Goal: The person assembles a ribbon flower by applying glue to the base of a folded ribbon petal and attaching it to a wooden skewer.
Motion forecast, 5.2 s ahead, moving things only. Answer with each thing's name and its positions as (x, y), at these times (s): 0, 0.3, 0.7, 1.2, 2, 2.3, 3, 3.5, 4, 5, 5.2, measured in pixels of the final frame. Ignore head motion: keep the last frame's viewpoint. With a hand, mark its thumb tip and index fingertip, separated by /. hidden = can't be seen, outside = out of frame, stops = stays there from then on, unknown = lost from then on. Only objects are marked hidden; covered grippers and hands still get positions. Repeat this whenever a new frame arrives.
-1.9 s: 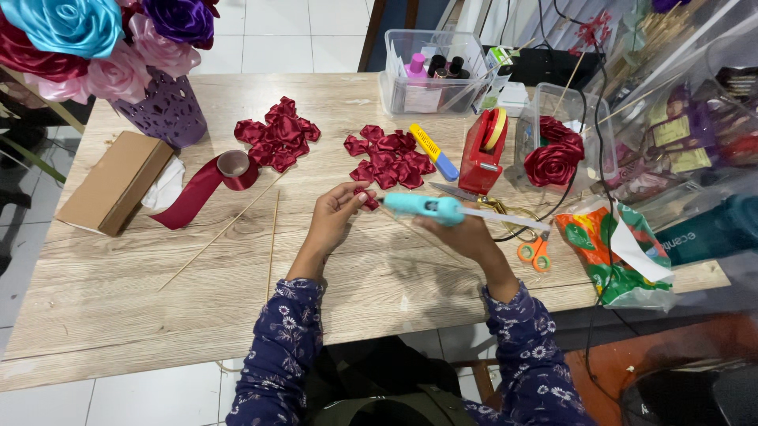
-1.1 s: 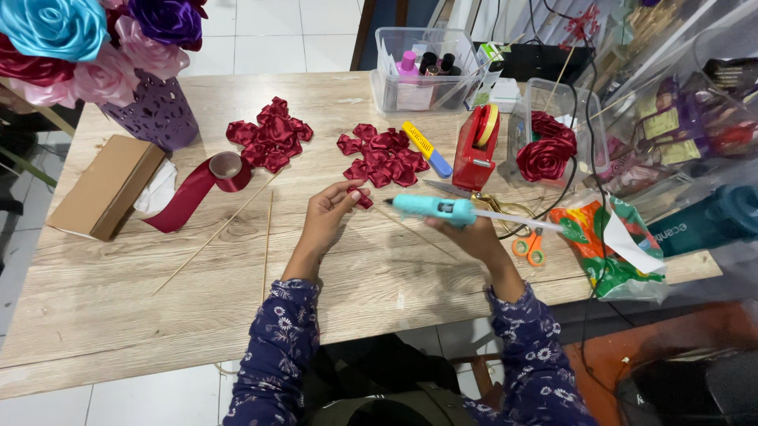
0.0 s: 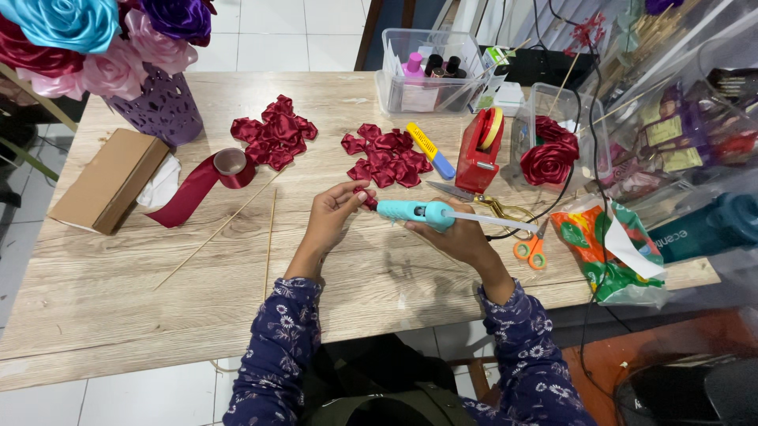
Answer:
teal hot glue gun: (423, 213) (423, 212) (443, 200) (451, 198) (458, 201) stops
wooden skewer with red ribbon bud: (368, 199) (368, 198) (369, 199) (368, 199) (366, 184) (363, 189) (361, 186) (358, 186) (373, 192) stops
left hand: (369, 196)/(370, 180) (369, 195)/(370, 179) (367, 194)/(369, 179) (367, 194)/(368, 180) (364, 198)/(358, 167) (366, 199)/(358, 170) (369, 199)/(350, 165) (368, 198)/(345, 171) (382, 207)/(363, 183) stops
right hand: (407, 227)/(427, 225) (407, 226)/(426, 222) (423, 218)/(443, 220) (433, 222)/(455, 208) (388, 209)/(384, 200) (387, 212)/(382, 203) (386, 214)/(380, 205) (384, 214)/(378, 207) (387, 205)/(389, 199) (403, 196)/(392, 194) (400, 200)/(395, 207)

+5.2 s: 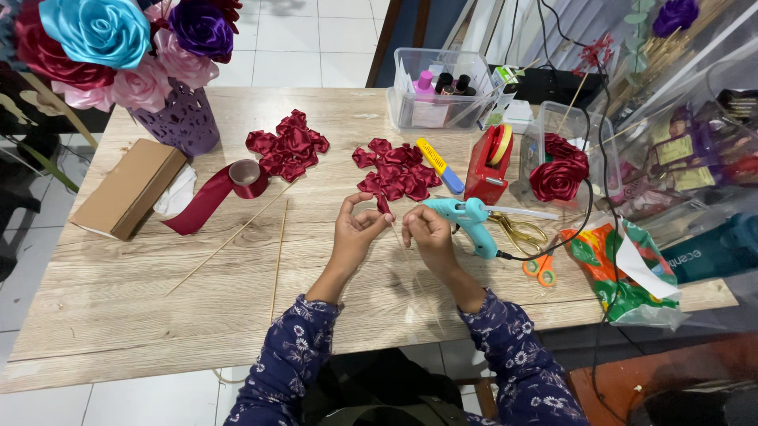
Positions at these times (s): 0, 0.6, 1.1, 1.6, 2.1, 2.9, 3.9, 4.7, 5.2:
wooden skewer with red ribbon bud: (383, 205) (384, 208) (376, 205) (384, 204) (387, 203) (369, 214) (361, 213) hidden hidden
left hand: (391, 217)/(370, 195) (393, 220)/(372, 201) (385, 215)/(363, 194) (361, 204)/(364, 193) (376, 209)/(375, 187) (371, 215)/(369, 189) (360, 207)/(360, 200) (387, 216)/(387, 222) (396, 202)/(388, 184)
right hand: (409, 215)/(404, 221) (410, 218)/(412, 234) (397, 222)/(395, 222) (401, 226)/(402, 225) (405, 224)/(403, 233) (384, 242)/(379, 246) (404, 222)/(395, 229) (410, 225)/(411, 218) (447, 239)/(442, 233)

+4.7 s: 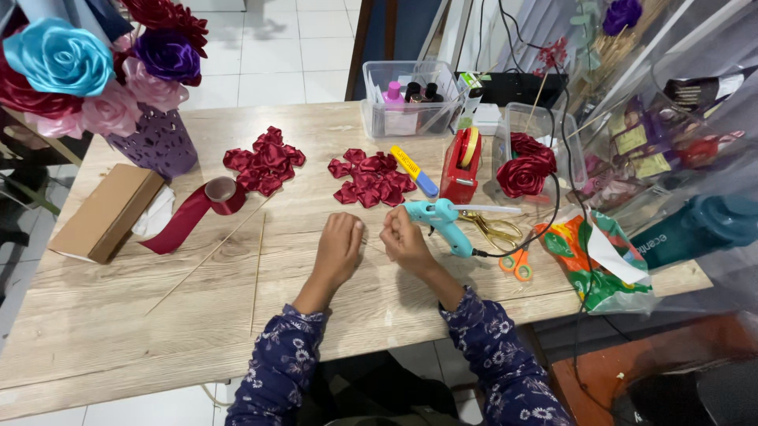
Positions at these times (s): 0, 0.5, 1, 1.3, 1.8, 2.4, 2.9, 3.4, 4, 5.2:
folded red ribbon petal: hidden (345, 188) (344, 187) (345, 193) (337, 192) (279, 188) (327, 182) (327, 183) (327, 182) (317, 177)
left hand: (360, 224)/(362, 230) (373, 210)/(364, 193) (344, 189)/(344, 185) (335, 190)/(333, 178) (333, 185)/(331, 174) (285, 183)/(281, 175) (339, 191)/(328, 172) (344, 194)/(326, 172) (342, 197)/(325, 170) (329, 189)/(314, 168)
right hand: (384, 230)/(385, 224) (419, 242)/(414, 236) (423, 237)/(425, 230) (413, 239)/(408, 244) (346, 197)/(349, 196) (353, 193)/(354, 192) (351, 191)/(354, 183) (350, 192)/(356, 183) (347, 191)/(358, 185) (347, 193)/(351, 187)

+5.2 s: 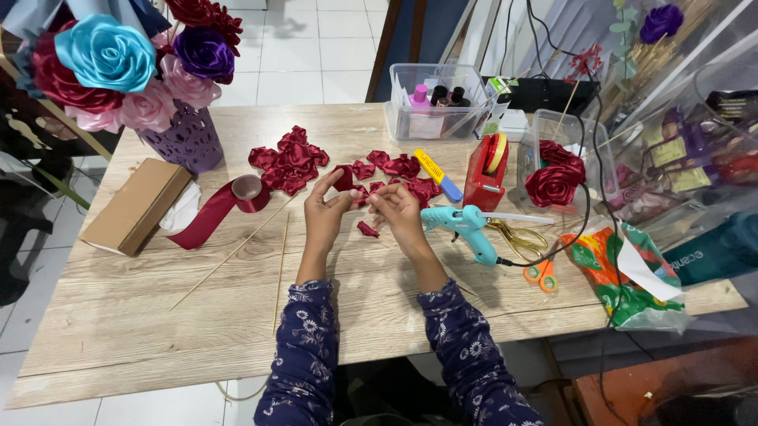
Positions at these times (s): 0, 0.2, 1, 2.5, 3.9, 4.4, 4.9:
folded red ribbon petal: (343, 179) (346, 178) (354, 178) (372, 178) (355, 177) (366, 191) (370, 192)
left hand: (355, 191)/(341, 169) (357, 191)/(343, 169) (371, 201)/(350, 167) (385, 208)/(370, 167) (352, 194)/(351, 170) (365, 202)/(365, 183) (332, 187)/(342, 177)
right hand: (372, 196)/(377, 190) (373, 196)/(377, 191) (374, 196)/(377, 193) (385, 206)/(386, 205) (388, 200)/(386, 206) (377, 196)/(379, 190) (380, 198)/(379, 195)

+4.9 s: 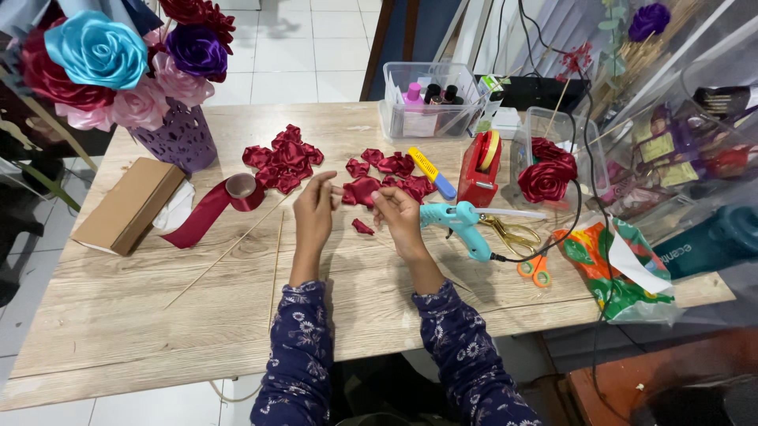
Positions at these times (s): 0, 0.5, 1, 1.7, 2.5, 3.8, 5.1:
teal hot glue gun: (458, 221) (458, 221) (454, 216) (434, 221) (437, 218) (446, 214) (446, 219)
folded red ribbon petal: (365, 189) (348, 189) (374, 196) (384, 200) (386, 201) (387, 201) (356, 188)
left hand: (326, 184)/(336, 174) (350, 200)/(343, 177) (373, 204)/(375, 183) (382, 212)/(385, 184) (383, 214)/(385, 186) (379, 216)/(384, 191) (348, 191)/(345, 173)
right hand: (374, 195)/(373, 192) (392, 228)/(397, 224) (446, 241)/(463, 232) (420, 233)/(439, 240) (430, 227)/(435, 228) (426, 228)/(445, 223) (458, 221)/(472, 215)

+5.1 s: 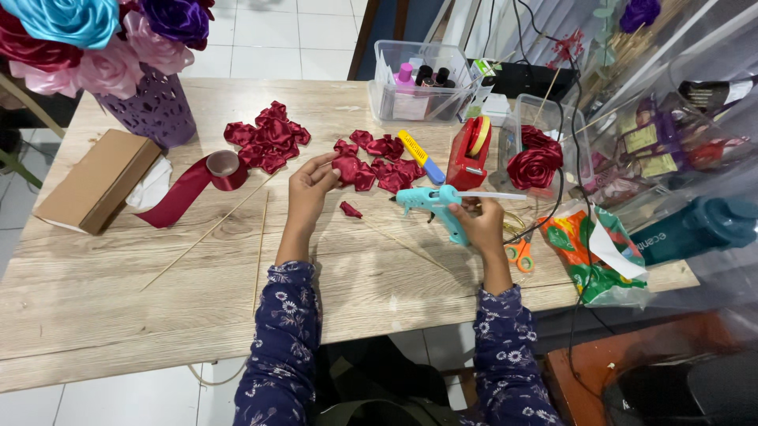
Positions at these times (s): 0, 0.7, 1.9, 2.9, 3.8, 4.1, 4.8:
teal hot glue gun: (436, 204) (429, 201) (427, 200) (415, 209) (431, 199) (427, 199) (435, 198)
folded red ribbon petal: (346, 169) (365, 179) (365, 183) (366, 183) (364, 180) (364, 183) (343, 172)
left hand: (339, 172)/(335, 153) (358, 183)/(360, 167) (358, 185)/(363, 168) (362, 187)/(367, 168) (354, 185)/(360, 167) (356, 185)/(363, 167) (336, 179)/(341, 155)
right hand: (448, 206)/(462, 200) (410, 207)/(427, 205) (410, 206)/(428, 211) (406, 221)/(421, 223) (419, 206)/(430, 204) (412, 206)/(427, 209) (426, 214)/(438, 204)

